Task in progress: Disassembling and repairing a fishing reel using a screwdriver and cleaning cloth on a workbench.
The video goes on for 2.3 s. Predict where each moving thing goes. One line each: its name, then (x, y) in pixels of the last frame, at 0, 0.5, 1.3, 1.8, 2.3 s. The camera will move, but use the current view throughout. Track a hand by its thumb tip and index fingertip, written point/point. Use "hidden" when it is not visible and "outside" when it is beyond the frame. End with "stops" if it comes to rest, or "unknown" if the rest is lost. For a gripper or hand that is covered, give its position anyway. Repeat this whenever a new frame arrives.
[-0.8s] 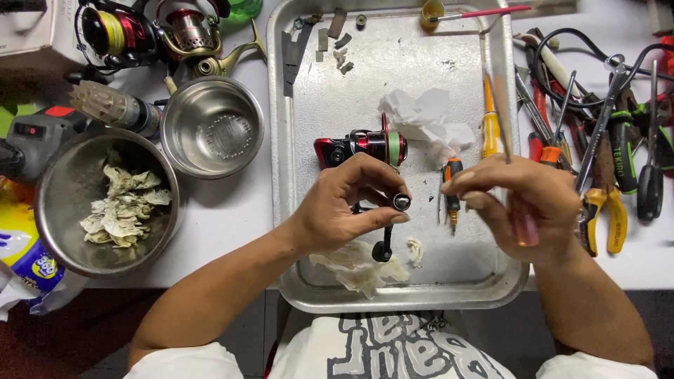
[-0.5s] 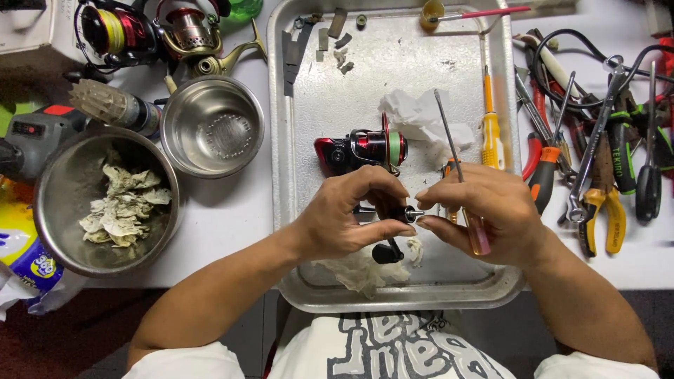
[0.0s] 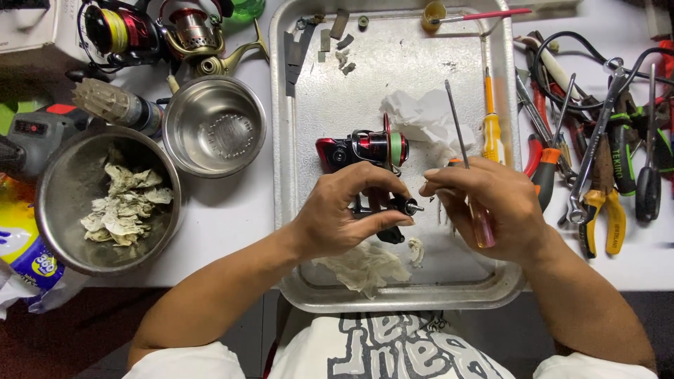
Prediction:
pink-handled screwdriver: (470, 177) (522, 168) (568, 190) (555, 206) (536, 229)
black reel crank handle: (392, 210) (398, 210) (401, 234) (396, 237) (389, 251)
left hand: (406, 223)/(402, 191) (404, 216)/(407, 187) (404, 230)/(409, 182) (405, 240)/(418, 190) (405, 249)/(430, 197)
right hand: (439, 190)/(431, 177) (498, 180)/(503, 161) (601, 187)/(557, 184) (574, 210)/(531, 212) (539, 245)/(507, 230)

